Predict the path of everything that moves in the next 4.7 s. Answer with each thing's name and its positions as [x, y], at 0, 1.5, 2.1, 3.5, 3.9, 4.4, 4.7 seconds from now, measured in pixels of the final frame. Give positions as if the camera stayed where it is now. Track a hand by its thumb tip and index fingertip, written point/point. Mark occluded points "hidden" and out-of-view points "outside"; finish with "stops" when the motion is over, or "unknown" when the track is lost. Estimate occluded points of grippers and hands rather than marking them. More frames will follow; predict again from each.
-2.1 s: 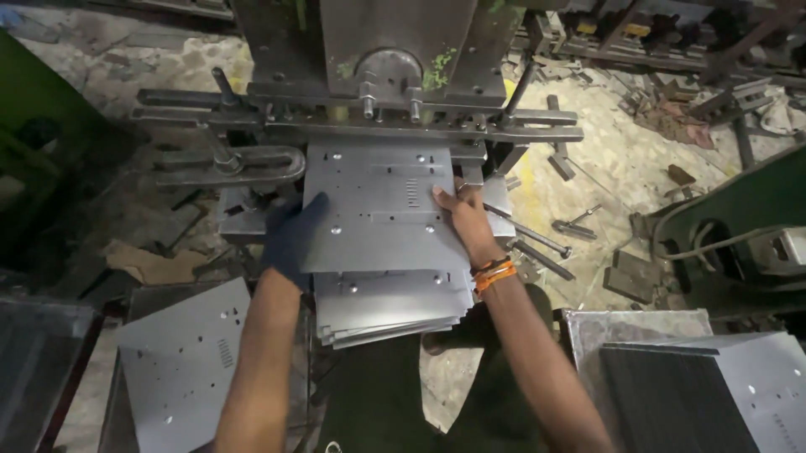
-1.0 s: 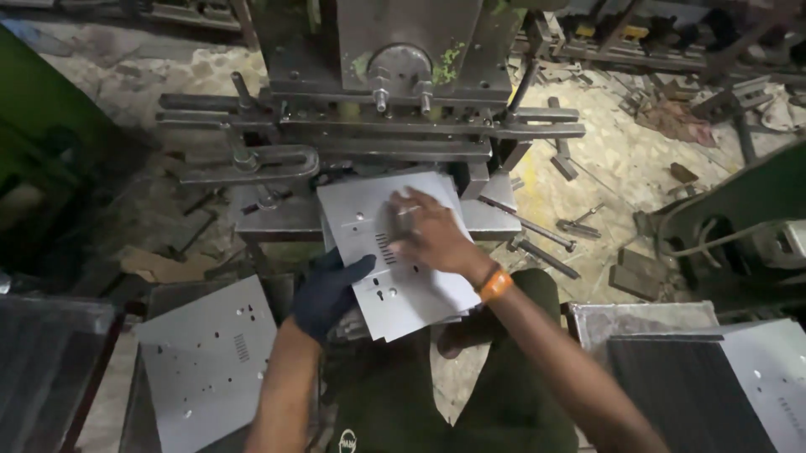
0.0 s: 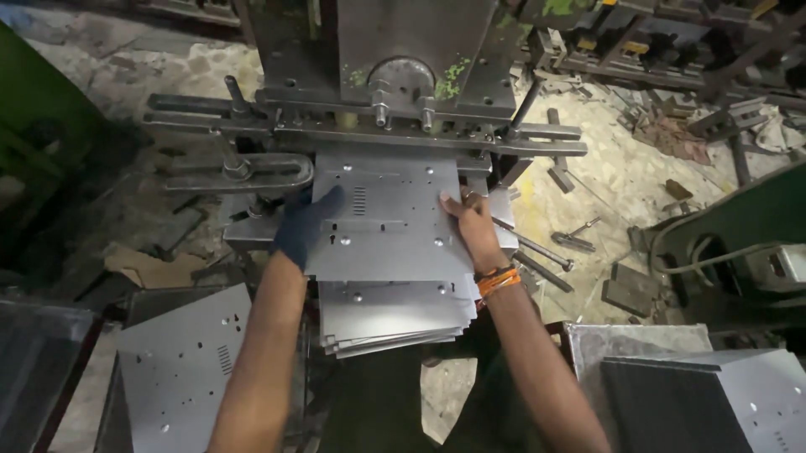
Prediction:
perforated grey metal sheet: [385, 214] [382, 295] stops
perforated grey metal sheet: [186, 372] [184, 388] [185, 382] [360, 290] [389, 220] stops
left hand: [339, 192]/[340, 180] [218, 302]/[217, 291] [166, 347]/[165, 335] [301, 316]/[304, 300] [336, 210]/[340, 209] [329, 208]/[334, 206] [332, 205]/[335, 195]
right hand: [443, 195]/[439, 194] [428, 313]/[421, 301] [308, 378]/[301, 364] [412, 292]/[414, 271] [442, 206]/[445, 212] [441, 203]/[440, 197] [427, 199]/[451, 191]

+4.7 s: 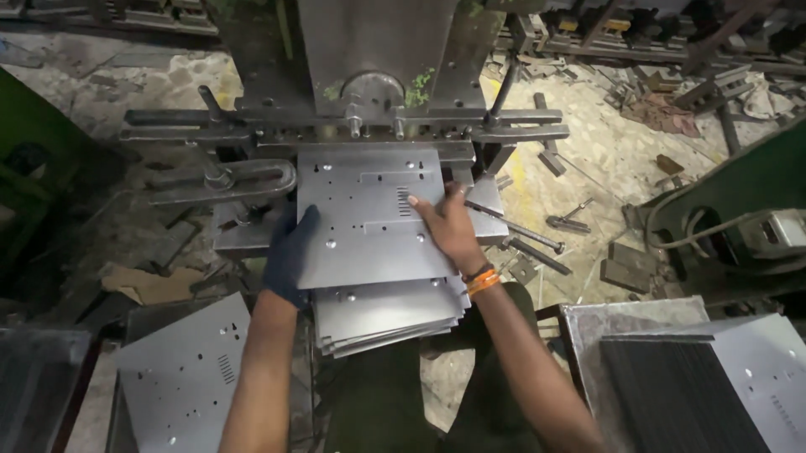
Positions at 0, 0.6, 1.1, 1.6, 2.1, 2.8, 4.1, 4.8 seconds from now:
perforated grey metal sheet: [373, 218] [397, 269] [375, 214] [373, 220] [372, 218] [386, 314] stops
perforated grey metal sheet: [186, 379] [186, 379] [186, 379] [186, 379] [186, 379] [196, 376] [382, 229] [373, 220]
left hand: [315, 213]/[319, 202] [341, 272]/[352, 257] [324, 203]/[331, 193] [313, 200]/[317, 192] [316, 208]/[320, 206] [173, 398]/[142, 427] [337, 241]/[332, 228] [316, 216]/[320, 213]
right hand: [413, 199]/[437, 188] [371, 268]/[358, 216] [432, 193]/[435, 201] [427, 192]/[429, 196] [425, 196]/[428, 202] [232, 381]/[243, 370] [439, 222]/[443, 230] [423, 202]/[428, 207]

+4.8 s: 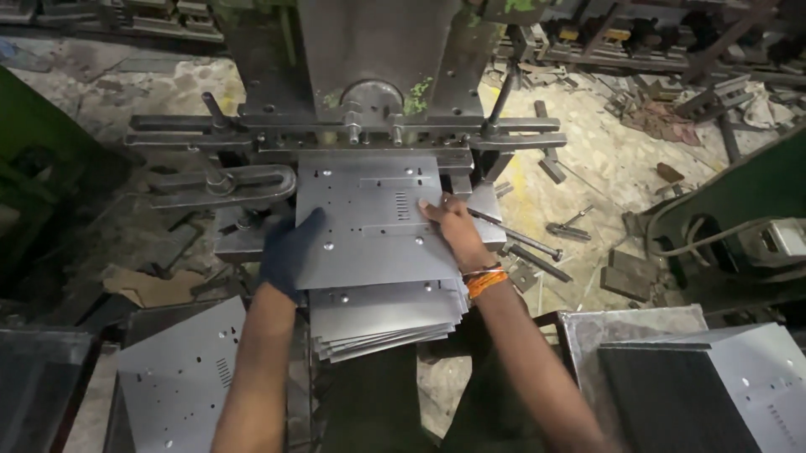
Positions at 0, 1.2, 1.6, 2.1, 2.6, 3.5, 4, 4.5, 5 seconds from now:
perforated grey metal sheet: [374, 221] [387, 234] [373, 226] [375, 226] [386, 309] stops
perforated grey metal sheet: [185, 381] [185, 381] [185, 381] [185, 381] [185, 381] [190, 387] [168, 391] [368, 279] [379, 223]
left hand: [318, 216]/[322, 213] [337, 231]/[341, 219] [319, 206]/[327, 204] [317, 207]/[320, 198] [262, 249]/[256, 238] [170, 380]/[150, 406] [131, 394]/[136, 401] [317, 280]/[325, 269] [330, 211]/[333, 210]
right hand: [423, 204]/[429, 209] [446, 222]/[460, 210] [428, 206]/[430, 201] [426, 208]/[423, 202] [422, 224]/[433, 207] [218, 406]/[235, 395] [202, 394]/[210, 383] [436, 258]/[435, 256] [439, 198]/[441, 202]

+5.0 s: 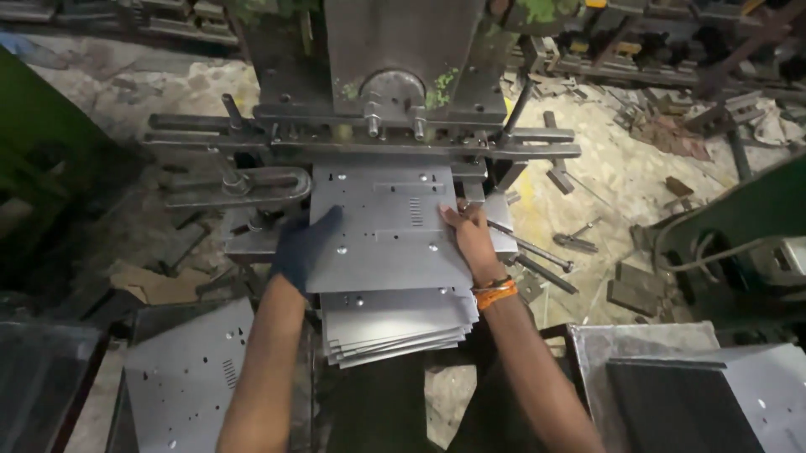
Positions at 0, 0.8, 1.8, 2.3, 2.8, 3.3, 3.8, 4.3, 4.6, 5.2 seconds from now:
perforated grey metal sheet: [387, 226] [383, 220] [391, 232] [383, 222] [380, 225] [378, 229] [371, 303] stops
perforated grey metal sheet: [191, 383] [191, 383] [191, 383] [191, 383] [191, 383] [191, 383] [192, 404] [188, 386] [191, 360] [388, 227]
left hand: [336, 213]/[339, 212] [328, 207]/[331, 200] [344, 252]/[351, 226] [324, 222]/[333, 213] [321, 224]/[328, 210] [318, 226]/[322, 211] [185, 358]/[157, 358] [170, 407]/[143, 436] [150, 390]/[130, 404] [339, 223]/[342, 218]
right hand: [446, 203]/[448, 207] [431, 201]/[441, 194] [449, 215]/[447, 221] [441, 198]/[444, 200] [435, 198]/[445, 196] [433, 202]/[437, 191] [257, 335]/[253, 318] [220, 401]/[235, 377] [245, 362]/[252, 341] [448, 214]/[447, 216]

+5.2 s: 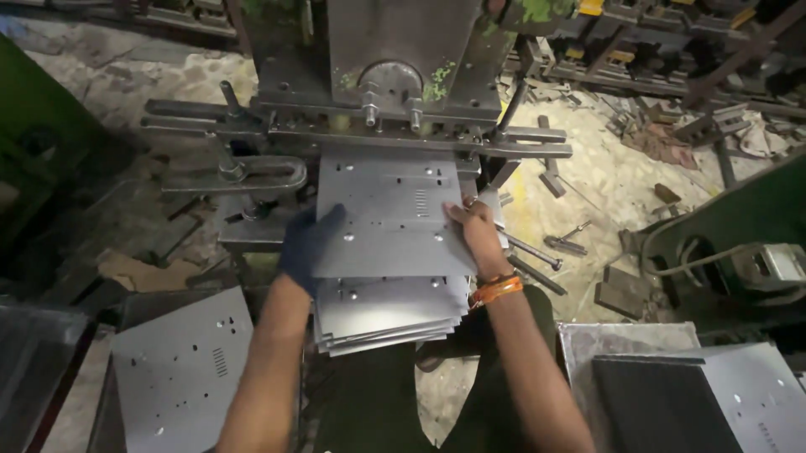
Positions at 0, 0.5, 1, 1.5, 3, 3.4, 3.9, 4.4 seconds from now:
perforated grey metal sheet: [390, 216] [389, 209] [379, 273] [396, 227] [375, 281] stops
perforated grey metal sheet: [183, 374] [183, 374] [183, 374] [183, 374] [183, 374] [192, 370] [168, 365] [388, 234]
left hand: [341, 212]/[344, 209] [329, 208]/[335, 204] [317, 240]/[348, 228] [352, 220]/[359, 207] [245, 245]/[248, 250] [145, 394]/[115, 421] [135, 391]/[136, 413] [335, 253]/[329, 234]
right hand: [450, 208]/[448, 209] [441, 200]/[443, 200] [383, 243]/[366, 187] [453, 212]/[475, 195] [396, 221]/[397, 202] [243, 363]/[251, 356] [202, 382]/[213, 360] [446, 234]/[445, 225]

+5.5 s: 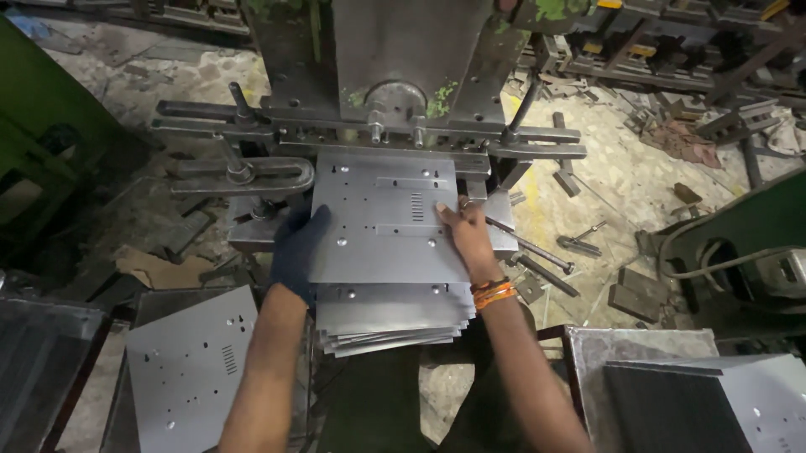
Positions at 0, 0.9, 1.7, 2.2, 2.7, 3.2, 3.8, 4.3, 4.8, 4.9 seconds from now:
perforated grey metal sheet: [388, 220] [399, 266] [391, 219] [384, 218] [373, 300] stops
perforated grey metal sheet: [194, 371] [194, 371] [194, 371] [194, 371] [181, 393] [170, 380] [353, 283] [385, 221] [383, 225] [382, 254]
left hand: [325, 212]/[329, 207] [358, 273]/[369, 253] [336, 199]/[342, 195] [331, 199]/[333, 192] [153, 375]/[107, 392] [151, 397]/[149, 415] [320, 287]/[325, 274] [329, 210]/[334, 209] [324, 214]/[338, 210] [290, 217]/[340, 213]
right hand: [438, 204]/[443, 213] [422, 242]/[439, 211] [449, 204]/[453, 210] [447, 204]/[451, 198] [242, 353]/[257, 314] [220, 383]/[232, 365] [432, 259]/[430, 245] [441, 203]/[441, 207] [421, 210]/[474, 190] [424, 225]/[443, 202]

